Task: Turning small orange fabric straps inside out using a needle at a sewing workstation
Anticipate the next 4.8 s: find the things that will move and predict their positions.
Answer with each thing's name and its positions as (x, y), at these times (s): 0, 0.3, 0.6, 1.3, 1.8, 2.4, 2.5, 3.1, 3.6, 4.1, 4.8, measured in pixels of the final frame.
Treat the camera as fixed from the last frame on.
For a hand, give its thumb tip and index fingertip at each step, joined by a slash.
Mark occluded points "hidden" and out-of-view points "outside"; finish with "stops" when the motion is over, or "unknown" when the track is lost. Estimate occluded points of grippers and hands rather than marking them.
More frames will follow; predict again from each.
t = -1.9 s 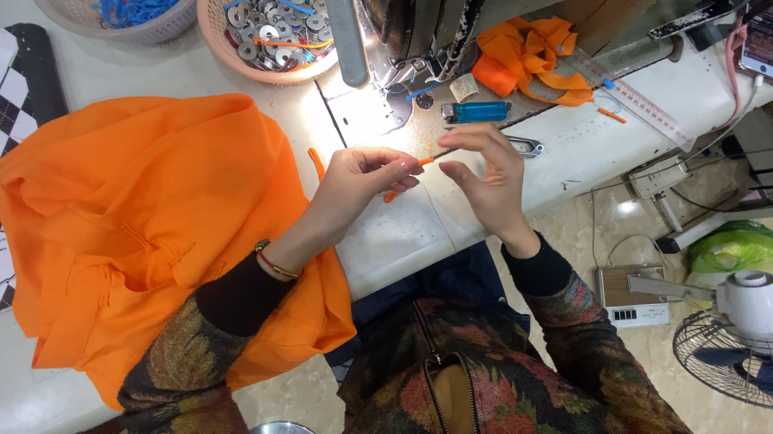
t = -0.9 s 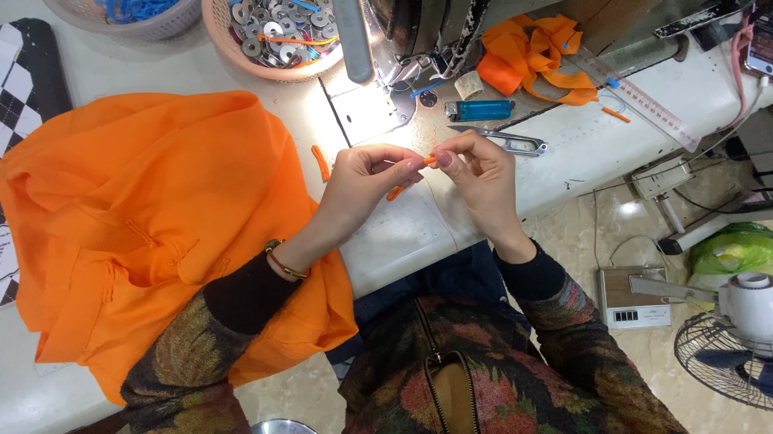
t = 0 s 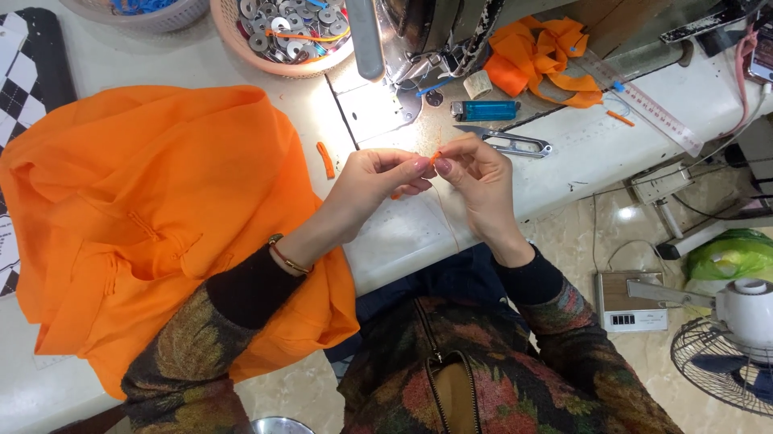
small orange fabric strap: (434, 158) (433, 159) (431, 162) (433, 164) (432, 167) (439, 170) (437, 171) (442, 177) (435, 175) stops
left hand: (427, 160)/(433, 167) (428, 166)/(433, 167) (428, 166)/(431, 165) (428, 167)/(434, 164) (428, 165)/(437, 167) (428, 165)/(439, 169) (428, 167)/(439, 170) (435, 178)/(442, 178) (433, 168)/(439, 174) (436, 175)/(440, 173) (430, 167)/(440, 171)
right hand: (437, 161)/(440, 153) (437, 162)/(444, 156) (436, 162)/(438, 160) (442, 162)/(440, 162) (443, 164)/(442, 163) (438, 171)/(443, 163) (438, 172)/(444, 165) stops

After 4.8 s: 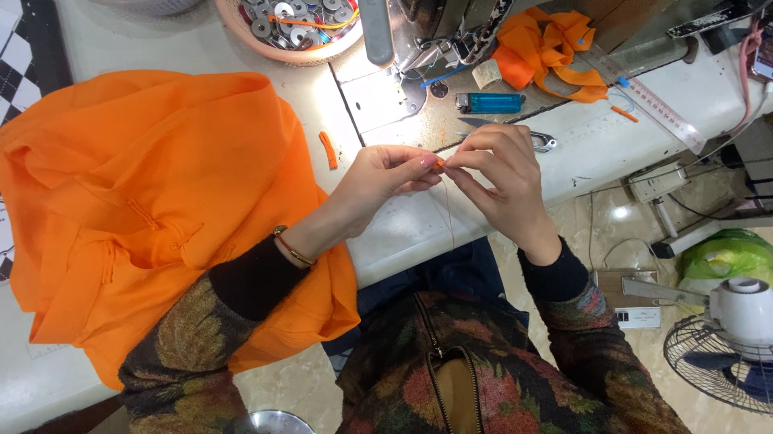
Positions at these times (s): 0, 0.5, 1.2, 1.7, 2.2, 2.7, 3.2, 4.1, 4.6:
small orange fabric strap: (437, 163) (433, 162) (431, 157) (423, 157) (408, 186) (408, 178) (409, 175) (415, 173) (417, 170)
left hand: (434, 159)/(443, 163) (435, 160)/(444, 162) (431, 156)/(439, 157) (413, 132)/(436, 156) (391, 161)/(388, 174) (397, 174)/(388, 174) (397, 178)/(395, 172) (387, 184)/(394, 176) (385, 185)/(397, 177)
right hand: (445, 163)/(447, 162) (442, 165)/(447, 158) (437, 158)/(440, 153) (441, 157)/(443, 154) (422, 176)/(426, 172) (419, 170)/(423, 165) (420, 170)/(425, 164) (424, 168)/(427, 162) (426, 164)/(428, 159)

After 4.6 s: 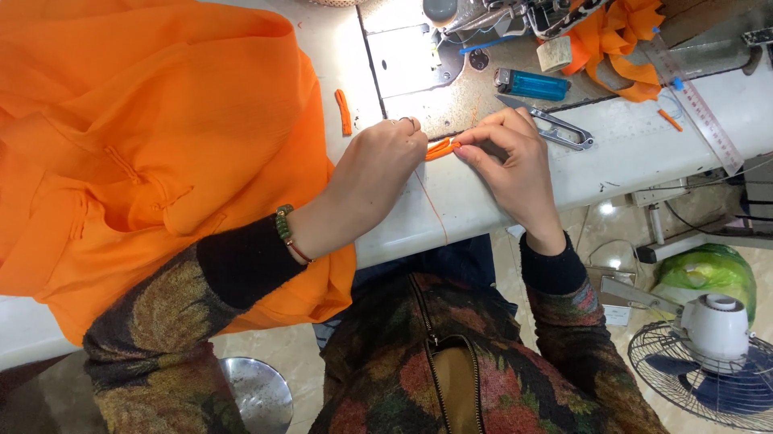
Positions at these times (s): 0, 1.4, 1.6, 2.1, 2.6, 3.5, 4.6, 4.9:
small orange fabric strap: (441, 152) (465, 157) (462, 162) (452, 175) (460, 166) (454, 173) (459, 172) (460, 178)
left hand: (401, 162)/(416, 155) (465, 165)/(468, 158) (468, 163)/(469, 156) (467, 159)/(470, 167) (464, 163)/(469, 166) (466, 163)/(470, 169) (467, 166)/(471, 166) (467, 177)/(469, 177)
right hand: (454, 147)/(457, 142) (468, 154)/(471, 143) (470, 151)/(472, 146) (470, 155)/(477, 149) (474, 158)/(478, 146) (471, 163)/(470, 164) (472, 164)/(472, 166) (474, 173)/(477, 168)

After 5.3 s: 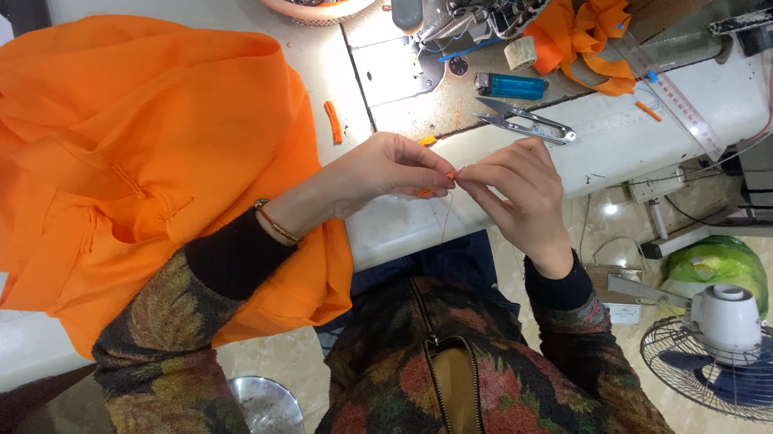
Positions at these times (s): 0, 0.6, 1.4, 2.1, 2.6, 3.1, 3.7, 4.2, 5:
small orange fabric strap: (443, 181) (443, 180) (437, 149) (431, 130) (438, 139) (438, 146) (444, 146) (443, 146) (455, 148)
left hand: (450, 179)/(457, 177) (448, 177)/(454, 175) (441, 149)/(446, 148) (433, 137)/(437, 131) (440, 145)/(444, 138) (441, 157)/(442, 148) (446, 150)/(450, 147) (443, 151)/(447, 151) (440, 155)/(448, 155)
right hand: (456, 175)/(458, 174) (455, 170)/(456, 177) (455, 164)/(457, 160) (470, 166)/(468, 168) (483, 130)/(467, 128) (443, 143)/(446, 139) (447, 140)/(453, 146) (445, 143)/(451, 142) (483, 135)/(452, 148)

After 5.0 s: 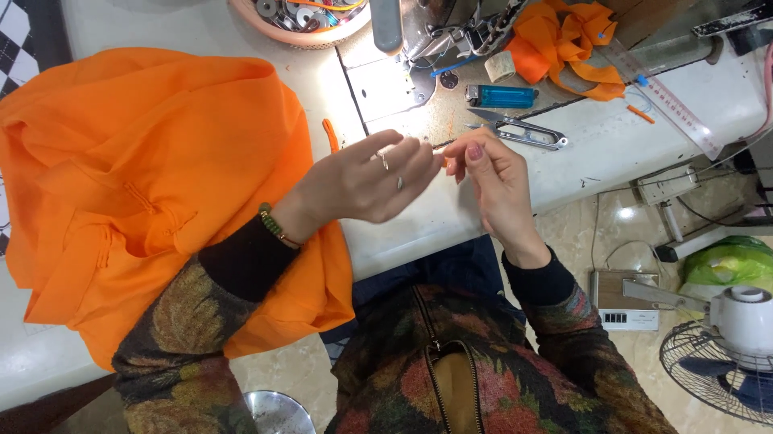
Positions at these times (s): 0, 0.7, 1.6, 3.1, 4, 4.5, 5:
small orange fabric strap: (447, 157) (430, 154) (428, 144) (431, 150) (428, 159) stops
left hand: (432, 163)/(439, 163) (420, 137)/(416, 117) (389, 108)/(396, 128) (429, 155)/(432, 158) (428, 155)/(437, 157) (432, 159)/(438, 161) (433, 162)/(439, 164)
right hand: (472, 143)/(445, 157) (451, 148)/(452, 167) (446, 134)/(446, 145) (434, 152)/(432, 138) (438, 147)/(437, 146) (440, 152)/(438, 148) (441, 159)/(441, 149)

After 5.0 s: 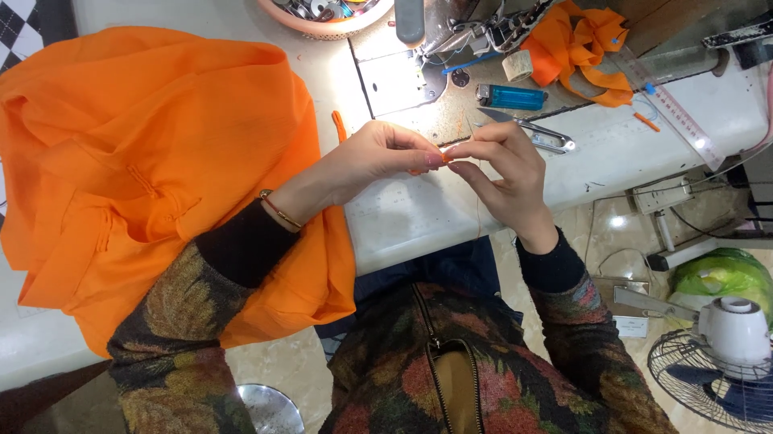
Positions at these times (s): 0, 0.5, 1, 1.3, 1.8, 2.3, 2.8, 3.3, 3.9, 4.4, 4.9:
small orange fabric strap: (442, 158) (440, 162) (441, 160) (443, 158) (430, 132) (429, 129) (432, 141) (431, 140) (432, 130) stops
threaded sewing needle: (469, 124) (460, 129) (459, 132) (457, 135) (454, 142) (444, 136) hidden hidden (445, 143) stops
left hand: (442, 160)/(448, 162) (443, 167)/(448, 166) (446, 167)/(446, 167) (444, 163)/(445, 167) (430, 137)/(436, 142) (429, 133)/(437, 140) (433, 149)/(436, 147) (433, 148)/(437, 145) (431, 139)/(436, 143) stops
right hand: (449, 157)/(450, 147) (453, 158)/(448, 155) (451, 160)/(448, 156) (468, 148)/(454, 145) (457, 151)/(458, 144) (448, 145)/(447, 132) (443, 138)/(437, 136) (442, 134)/(435, 137) (451, 149)/(449, 142) stops

